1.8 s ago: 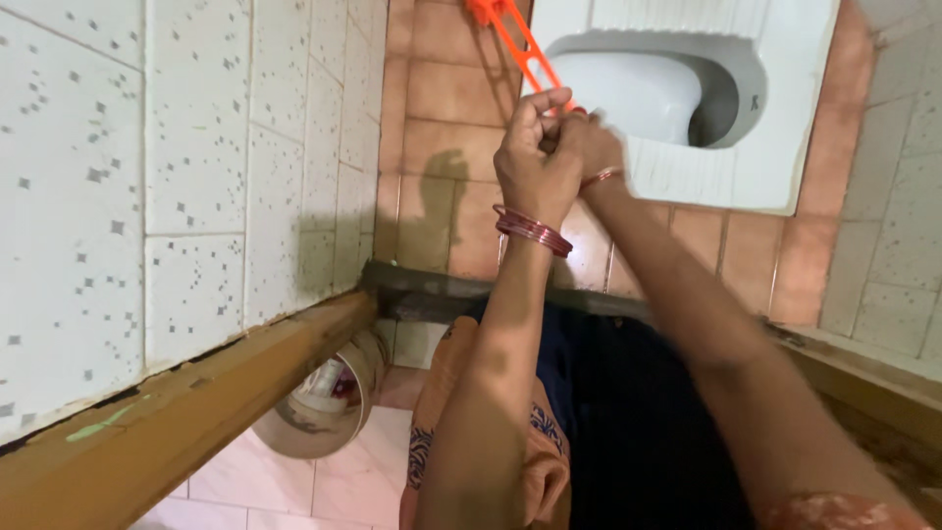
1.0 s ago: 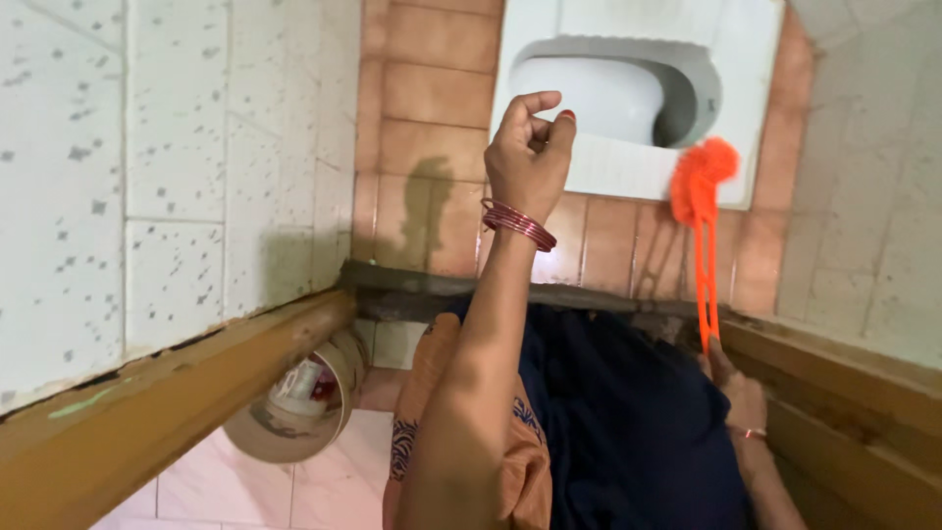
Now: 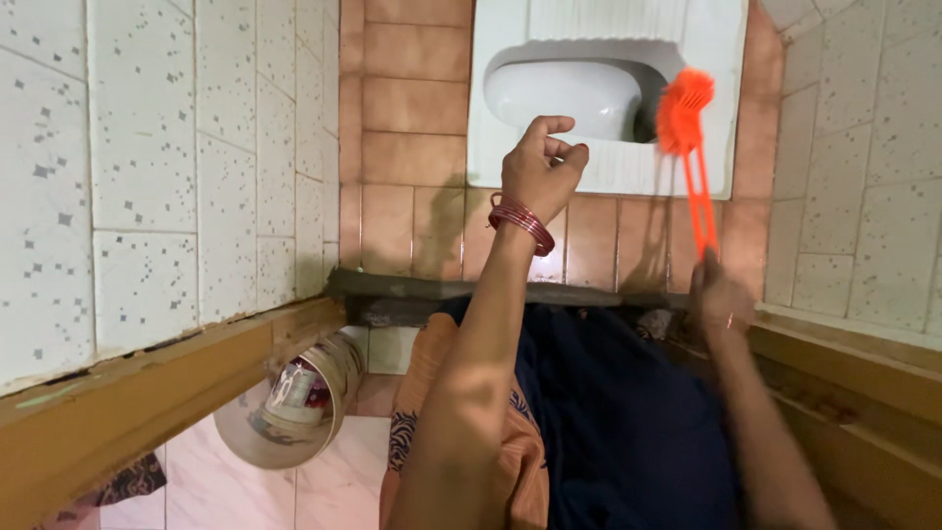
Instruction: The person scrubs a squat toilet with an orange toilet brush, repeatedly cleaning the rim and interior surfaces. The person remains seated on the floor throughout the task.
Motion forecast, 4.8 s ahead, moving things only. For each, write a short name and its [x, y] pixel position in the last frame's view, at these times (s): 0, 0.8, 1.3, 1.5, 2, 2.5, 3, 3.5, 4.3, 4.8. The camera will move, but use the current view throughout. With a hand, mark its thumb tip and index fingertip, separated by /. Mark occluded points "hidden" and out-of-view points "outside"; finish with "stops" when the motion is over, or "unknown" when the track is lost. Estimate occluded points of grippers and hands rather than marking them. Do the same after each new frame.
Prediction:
orange toilet brush: [695, 174] [672, 84] [572, 76] [569, 93] [608, 107] [657, 83] [711, 137] [735, 208] [769, 120] [796, 295]
left hand: [582, 149]/[568, 125] [658, 179]/[649, 146] [616, 181]/[618, 162] [609, 193]/[617, 181] [678, 187]/[640, 168] [695, 166]/[671, 146] [760, 216]/[717, 203] [782, 284]/[749, 289] [778, 218]/[730, 204] [834, 399]/[799, 350]
right hand: [696, 267]/[708, 254] [651, 158]/[660, 159] [573, 186]/[580, 163] [576, 196]/[580, 175] [613, 196]/[624, 177] [646, 172]/[660, 158] [708, 223]/[722, 215] [733, 296]/[749, 287] [714, 199]/[727, 202] [737, 335]/[748, 326]

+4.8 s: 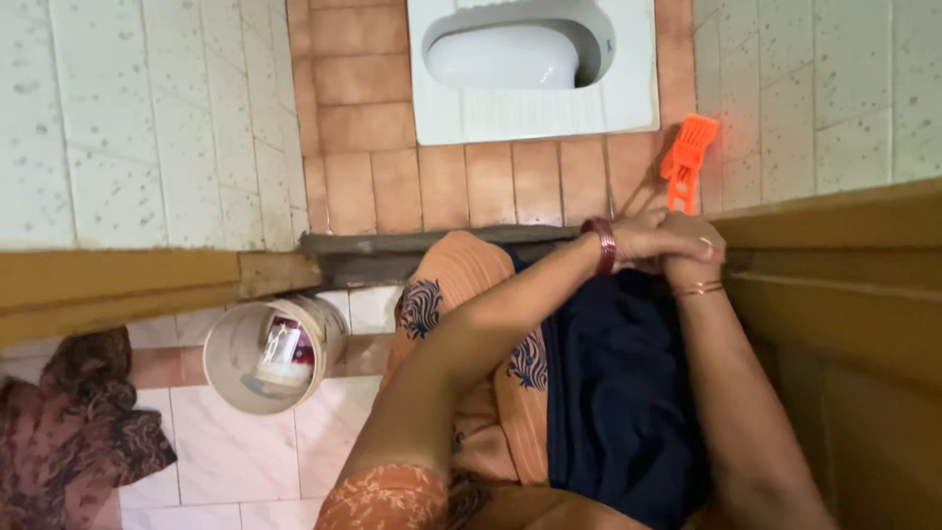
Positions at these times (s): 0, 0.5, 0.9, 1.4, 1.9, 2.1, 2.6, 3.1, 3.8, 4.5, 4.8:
orange toilet brush: [683, 184] [543, 181] [460, 172] [529, 148] [520, 130] [525, 162] [589, 129] [593, 135] [578, 134] [508, 145] [512, 144]
left hand: [703, 250]/[689, 229] [586, 243]/[568, 248] [562, 219]/[518, 224] [602, 205]/[562, 214] [585, 208]/[547, 222] [598, 239]/[558, 248] [649, 202]/[606, 213] [647, 177]/[609, 209] [634, 172]/[589, 158] [505, 111]/[512, 120] [518, 110]/[527, 121]
right hand: [650, 235]/[661, 229] [524, 263]/[528, 253] [513, 237]/[520, 233] [540, 232]/[545, 221] [523, 217]/[524, 210] [541, 258]/[537, 251] [605, 218]/[597, 211] [595, 216]/[594, 214] [576, 216]/[588, 209] [504, 154]/[506, 156] [501, 148]/[505, 139]

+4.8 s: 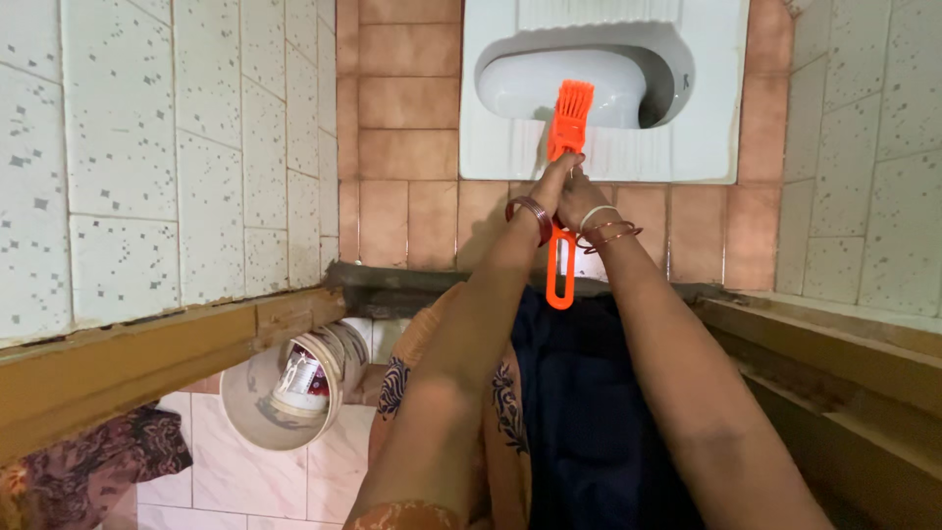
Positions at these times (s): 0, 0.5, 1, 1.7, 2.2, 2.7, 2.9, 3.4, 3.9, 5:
orange toilet brush: [565, 188] [568, 190] [572, 194] [572, 195] [570, 188] [562, 197] [551, 212] [515, 226] [515, 214] [573, 213]
left hand: [576, 155]/[586, 164] [588, 170]/[592, 177] [591, 176]/[592, 189] [590, 175]/[590, 185] [566, 190]/[561, 178] [567, 213]/[563, 204] [543, 215]/[538, 207] [515, 224]/[511, 218] [512, 218]/[504, 214] [584, 225]/[572, 226]
right hand: [552, 191]/[558, 179] [557, 205]/[553, 191] [561, 210]/[560, 209] [557, 210]/[561, 207] [554, 233]/[569, 250] [564, 252]/[568, 253] [551, 258]/[553, 259] [512, 271]/[515, 270] [499, 263]/[501, 254] [570, 262]/[572, 261]

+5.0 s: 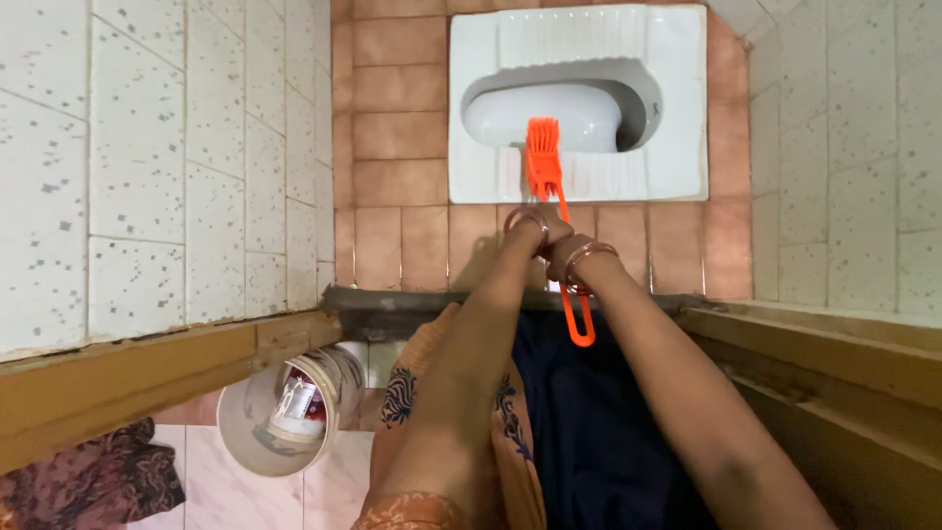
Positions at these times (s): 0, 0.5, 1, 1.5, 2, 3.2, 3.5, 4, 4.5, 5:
orange toilet brush: [558, 224] [575, 222] [604, 249] [643, 254] [669, 249] [642, 73] [480, 94] [504, 109] [486, 113] [530, 95]
left hand: [569, 235]/[558, 236] [587, 236]/[574, 240] [612, 257]/[598, 261] [660, 242]/[652, 259] [703, 243]/[694, 266] [620, 185]/[597, 190] [522, 165]/[536, 170] [541, 172]/[547, 194] [496, 200]/[503, 202] [525, 197]/[531, 199]
right hand: [557, 269]/[559, 269] [571, 266]/[573, 265] [604, 287]/[612, 286] [633, 275]/[644, 284] [652, 273]/[670, 283] [640, 134]/[639, 129] [486, 136]/[500, 124] [573, 121]/[571, 102] [538, 263]/[546, 235] [558, 258]/[562, 226]

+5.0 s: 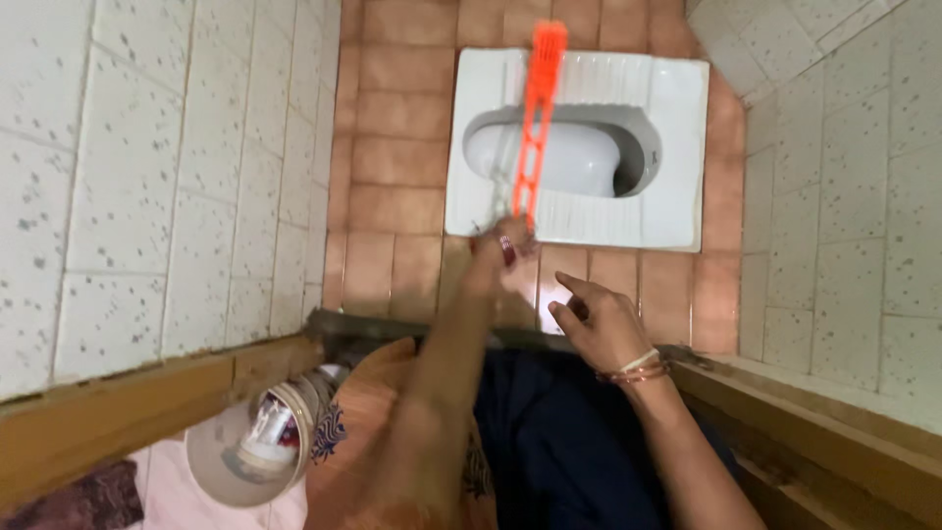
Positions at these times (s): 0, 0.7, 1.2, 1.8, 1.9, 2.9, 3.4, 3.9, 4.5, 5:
orange toilet brush: [536, 130] [611, 135] [725, 158] [684, 231] [624, 225] [485, 243] [499, 240] [544, 257] [608, 265] [599, 274]
left hand: [522, 228]/[529, 231] [583, 239]/[587, 241] [662, 291]/[684, 274] [641, 336]/[644, 308] [585, 324]/[586, 317] [511, 293]/[509, 283] [530, 277]/[528, 275] [592, 303]/[582, 301] [675, 315]/[661, 302] [641, 324]/[626, 310]
right hand: [553, 306]/[560, 273] [613, 307]/[617, 269] [644, 299]/[657, 263] [646, 299]/[659, 275] [609, 306]/[618, 285] [501, 299]/[523, 267] [489, 302]/[503, 282] [558, 324]/[567, 323] [609, 320]/[621, 322] [591, 342]/[604, 337]

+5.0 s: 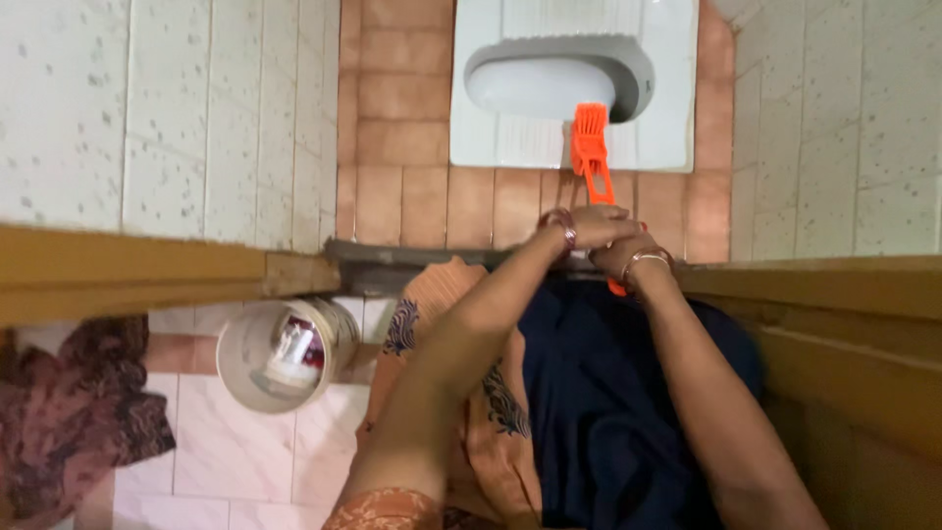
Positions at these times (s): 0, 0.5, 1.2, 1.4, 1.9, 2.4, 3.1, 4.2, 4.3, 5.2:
orange toilet brush: [601, 191] [602, 202] [638, 203] [673, 183] [563, 32] [545, 2] [656, 114] [646, 68] [594, 57] [653, 95]
left hand: [641, 229]/[626, 226] [572, 246]/[567, 221] [578, 195]/[572, 176] [570, 192]/[566, 176] [521, 112]/[523, 88] [479, 89]/[472, 63] [489, 89]/[486, 64] [472, 79]/[470, 53] stops
right hand: [595, 254]/[607, 253] [600, 246]/[619, 241] [627, 268]/[645, 264] [654, 267]/[664, 244] [553, 106]/[558, 96] [562, 53]/[567, 54] [672, 158]/[680, 157] [638, 101]/[633, 110] [582, 119]/[581, 110] [692, 132]/[698, 128]

